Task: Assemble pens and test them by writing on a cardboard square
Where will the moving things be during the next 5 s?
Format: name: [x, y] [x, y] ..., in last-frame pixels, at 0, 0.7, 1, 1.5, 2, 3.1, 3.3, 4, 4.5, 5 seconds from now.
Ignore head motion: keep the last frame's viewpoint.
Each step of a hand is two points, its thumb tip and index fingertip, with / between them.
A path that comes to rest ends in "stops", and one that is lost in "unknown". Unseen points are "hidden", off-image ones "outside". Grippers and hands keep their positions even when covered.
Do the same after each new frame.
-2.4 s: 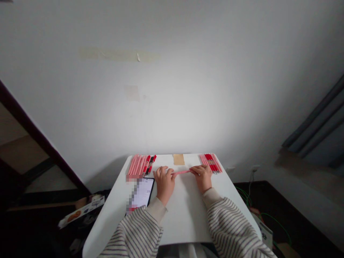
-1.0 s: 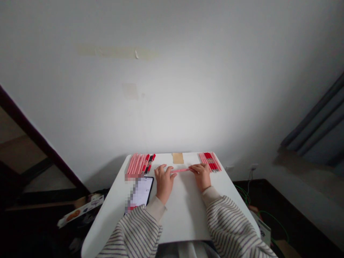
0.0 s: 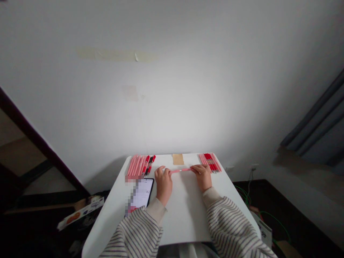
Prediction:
pink pen barrel: [175, 171] [172, 169] [169, 168] [167, 170] [167, 170] [167, 169] [167, 169] [167, 169] [167, 169] hidden
white pen refill: hidden [181, 165] [173, 162] [168, 164] stops
left hand: [169, 173]/[170, 173] [168, 171]/[169, 171] [167, 170]/[166, 170] [169, 172]/[166, 173] [169, 173]/[166, 173] [176, 175]/[176, 174] [176, 176]/[176, 175] [176, 176]/[177, 174] [176, 176]/[177, 174] [174, 173]/[174, 174]
right hand: [192, 166]/[190, 168] [195, 165]/[193, 166] [195, 166]/[192, 166] [194, 166]/[192, 167] [193, 166]/[191, 167] [187, 172]/[185, 171] [187, 172]/[184, 171] [188, 171]/[183, 171] [187, 171]/[184, 169] [190, 168]/[188, 168]

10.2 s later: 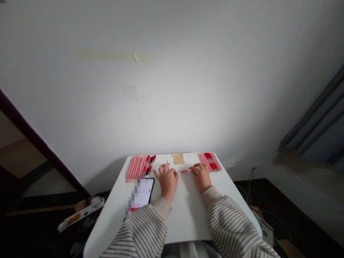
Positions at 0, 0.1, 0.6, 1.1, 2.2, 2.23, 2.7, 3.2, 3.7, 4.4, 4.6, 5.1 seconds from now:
pink pen barrel: hidden hidden hidden hidden [168, 168] [168, 168] [168, 168] [168, 168] [167, 169] [176, 170] stops
white pen refill: [167, 162] [167, 162] [167, 162] [167, 162] [167, 162] [167, 162] [167, 162] [167, 162] [166, 163] [183, 165] [185, 167] [185, 170]
left hand: [175, 173]/[176, 174] [175, 173]/[176, 174] [176, 173]/[176, 174] [174, 173]/[175, 171] [170, 173]/[169, 169] [170, 173]/[169, 169] [170, 173]/[169, 169] [168, 172]/[166, 171] [168, 172]/[166, 172] [174, 172]/[174, 172] stops
right hand: [192, 169]/[189, 168] [192, 169]/[189, 169] [190, 171]/[187, 170] [190, 171]/[187, 168] [183, 173]/[179, 166] [183, 173]/[179, 166] [188, 170]/[184, 166] [188, 171]/[185, 169] [189, 172]/[185, 169] [191, 168]/[188, 163] [191, 168]/[188, 162] [188, 170]/[186, 169]

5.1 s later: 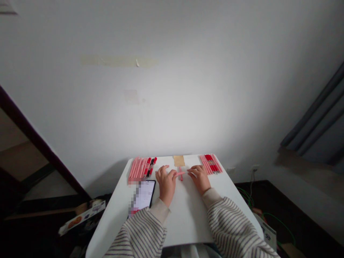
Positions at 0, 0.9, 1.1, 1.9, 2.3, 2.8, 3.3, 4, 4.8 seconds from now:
pink pen barrel: [178, 173] [175, 170] [174, 170] [169, 169] [166, 170] [165, 170] hidden hidden hidden
left hand: [177, 174]/[177, 173] [171, 173]/[172, 172] [170, 173]/[172, 171] [168, 171]/[166, 171] [167, 172]/[165, 173] [166, 173]/[164, 173] [172, 173]/[170, 170] [174, 173]/[175, 172] [171, 173]/[172, 173]

